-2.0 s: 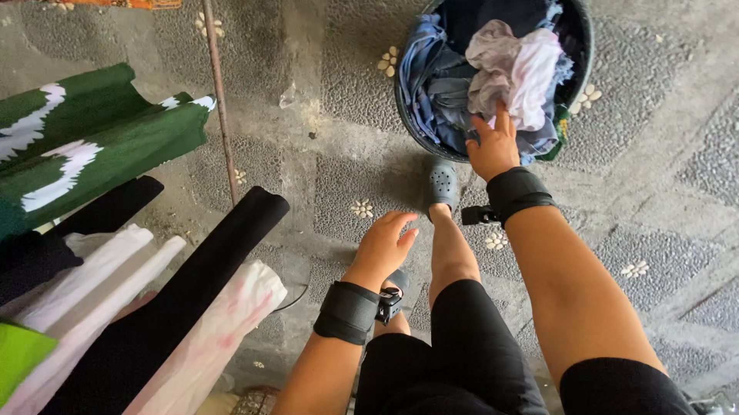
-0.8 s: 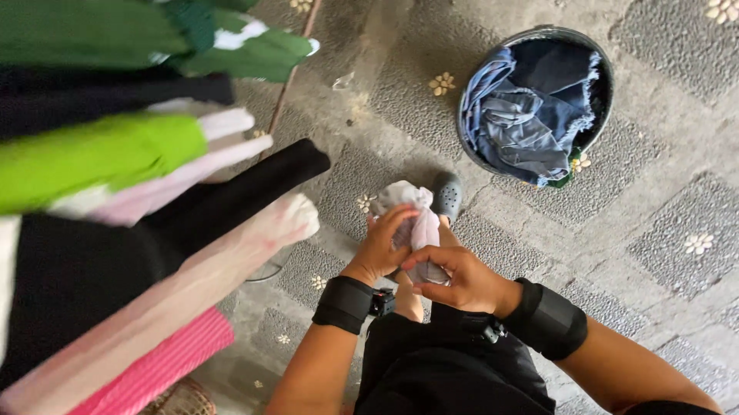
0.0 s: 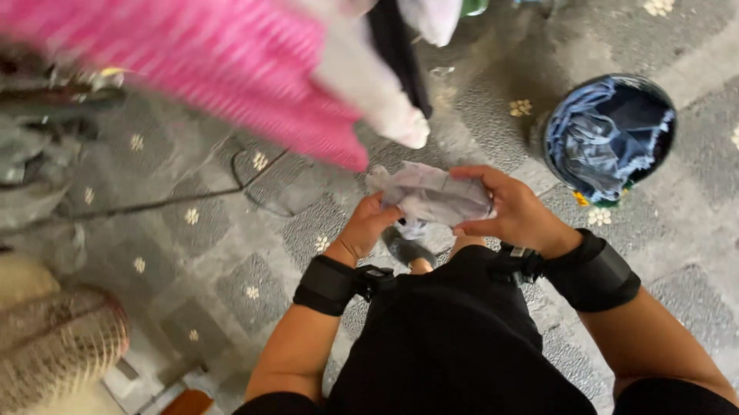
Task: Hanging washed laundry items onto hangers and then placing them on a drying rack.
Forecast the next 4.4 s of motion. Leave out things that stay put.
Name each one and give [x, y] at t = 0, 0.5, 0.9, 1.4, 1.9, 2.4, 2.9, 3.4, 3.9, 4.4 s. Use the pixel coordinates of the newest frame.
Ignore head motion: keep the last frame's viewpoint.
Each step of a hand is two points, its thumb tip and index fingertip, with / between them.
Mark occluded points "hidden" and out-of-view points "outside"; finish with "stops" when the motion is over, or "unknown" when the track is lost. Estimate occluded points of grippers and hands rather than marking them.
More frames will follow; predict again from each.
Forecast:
pale pink striped shorts: [431, 196] [357, 215] [331, 222] [319, 230] [319, 232] [319, 221] [310, 239] [313, 229] [304, 226] [306, 218]
left hand: [404, 213]/[406, 204] [337, 244]/[331, 213] [341, 235]/[315, 198] [297, 217]/[303, 202] [325, 263]/[295, 205] [299, 218]/[305, 199] [268, 243]/[277, 211] [313, 238]/[317, 216] [298, 225]/[299, 204] [255, 227]/[272, 207]
right hand: [453, 237]/[446, 175] [391, 203]/[388, 191] [311, 209]/[301, 205] [329, 237]/[321, 199] [330, 220]/[313, 208] [319, 232]/[300, 206] [342, 227]/[324, 210] [308, 240]/[292, 214] [317, 216]/[305, 163] [341, 165]/[337, 152]

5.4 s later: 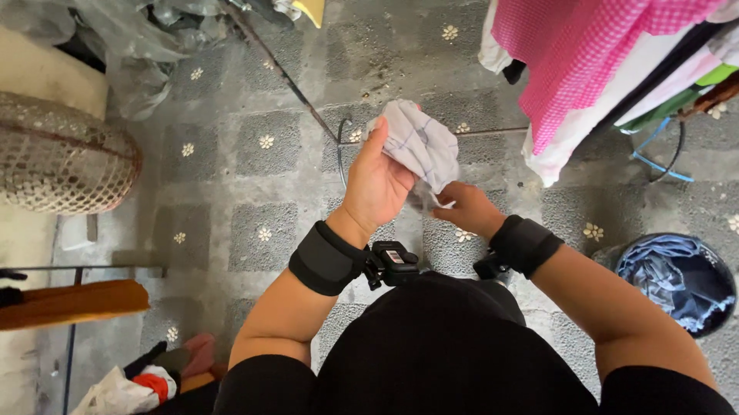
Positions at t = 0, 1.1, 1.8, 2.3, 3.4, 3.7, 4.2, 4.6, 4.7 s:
pale pink striped shorts: [418, 146] [453, 183] [452, 171] [461, 211] [484, 162] [463, 144] [511, 162] [471, 164] [457, 161]
left hand: [379, 115]/[410, 107] [377, 181]/[379, 182] [385, 181]/[381, 172] [420, 208]/[413, 215] [407, 152]/[413, 143] [373, 112]/[378, 100] [348, 145]/[359, 147] [359, 162]/[378, 140] [352, 167]/[366, 138]
right hand: [438, 215]/[441, 202] [538, 162]/[542, 129] [544, 157]/[517, 135] [497, 150]/[477, 136] [579, 117]/[578, 94] [573, 153]/[565, 113] [635, 146]/[651, 140] [602, 170]/[565, 165] [598, 171]/[561, 161]

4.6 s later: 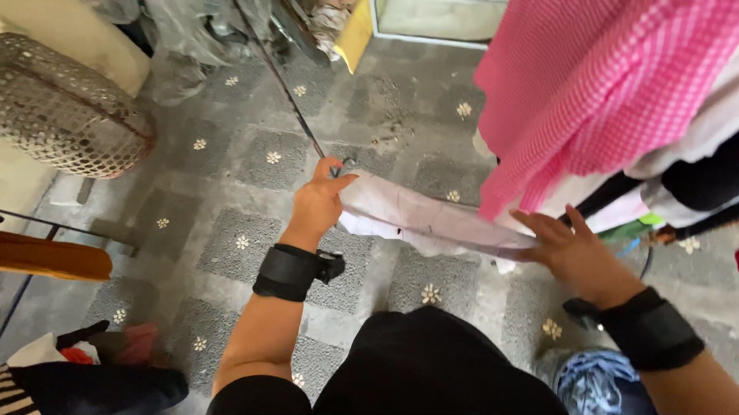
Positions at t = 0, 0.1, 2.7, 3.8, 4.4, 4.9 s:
pale pink striped shorts: [427, 221] [418, 215] [296, 176] [382, 141] [413, 137] [424, 143]
gray plastic hanger: hidden hidden outside [462, 153] [501, 159] [524, 162]
left hand: [333, 190]/[354, 176] [326, 193]/[345, 172] [288, 157]/[301, 138] [365, 101]/[389, 68] [401, 90]/[423, 53] [418, 89]/[439, 49]
right hand: [538, 261]/[508, 247] [537, 262]/[507, 243] outside [467, 197]/[464, 188] [489, 206]/[497, 199] [505, 198]/[511, 198]

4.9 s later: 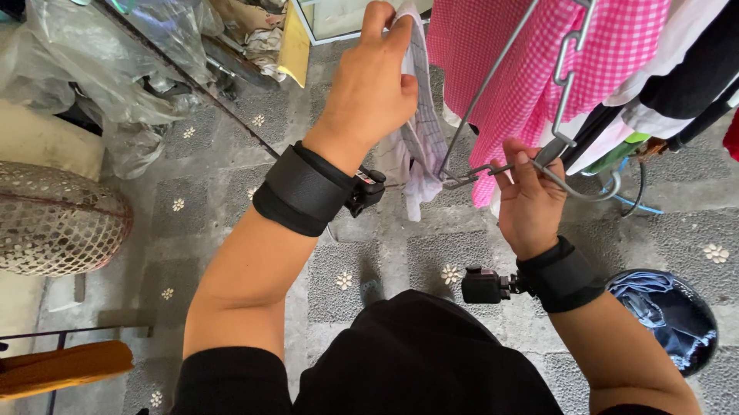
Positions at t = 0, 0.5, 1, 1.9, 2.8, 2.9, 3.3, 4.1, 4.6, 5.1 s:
pale pink striped shorts: [420, 133] [431, 136] [415, 169] [431, 213] [434, 212] [434, 209] [449, 230] [435, 201] [460, 180] [431, 48]
gray plastic hanger: [531, 115] [531, 119] [466, 168] [460, 178] [451, 179] [443, 176] [443, 176] [428, 139] [451, 43] outside
left hand: [395, 78]/[406, 26] [412, 74]/[419, 22] [360, 88]/[373, 50] [359, 117]/[352, 113] [384, 138]/[374, 124] [390, 138]/[381, 109] [427, 154]/[445, 150] [410, 116]/[420, 108] [410, 55]/outside [391, 106]/[376, 28]
right hand: [522, 161]/[529, 158] [518, 167]/[524, 165] [477, 194]/[472, 185] [479, 204]/[474, 200] [460, 202]/[459, 201] [460, 203]/[457, 203] [460, 204]/[455, 201] [479, 217]/[479, 183] [506, 139]/[508, 121] outside

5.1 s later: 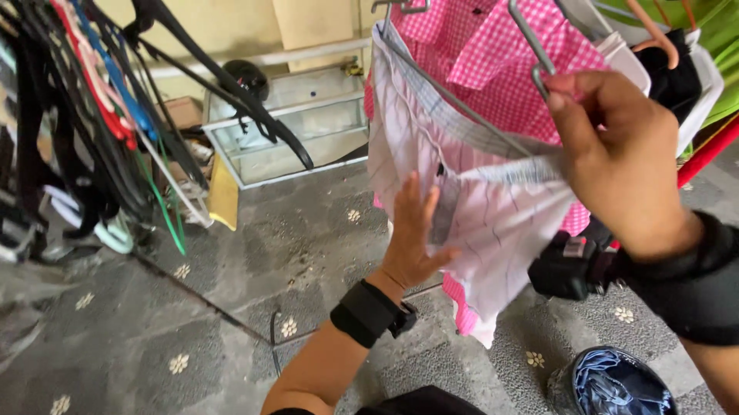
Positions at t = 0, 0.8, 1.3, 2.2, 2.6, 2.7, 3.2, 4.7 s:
pale pink striped shorts: [468, 196] [445, 140] [459, 133] [631, 221] stops
gray plastic hanger: [479, 52] [477, 30] [529, 49] hidden hidden hidden hidden hidden
left hand: [457, 251]/[435, 190] [466, 251]/[465, 212] [463, 256]/[470, 225] [509, 386]/[519, 372] outside/[614, 407] outside/[642, 411] outside/[684, 403] outside/[704, 399]
right hand: [556, 103]/[553, 88] [519, 42]/[514, 33] [531, 91]/[554, 45] outside outside outside outside outside

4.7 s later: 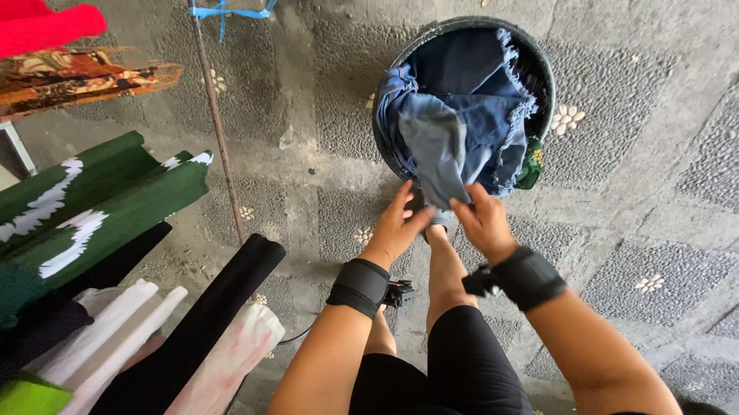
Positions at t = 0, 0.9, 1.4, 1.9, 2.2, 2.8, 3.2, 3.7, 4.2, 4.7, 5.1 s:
gray-blue denim shorts: [436, 150] [398, 230] [324, 276] [243, 341] [217, 345] [250, 363] [222, 356] [224, 336] [222, 332] [199, 343] [194, 343]
left hand: [432, 220]/[414, 185] [352, 303]/[361, 289] outside outside outside outside outside outside outside outside outside
right hand: [452, 202]/[455, 197] [401, 307]/[400, 293] outside outside outside outside outside outside outside outside outside

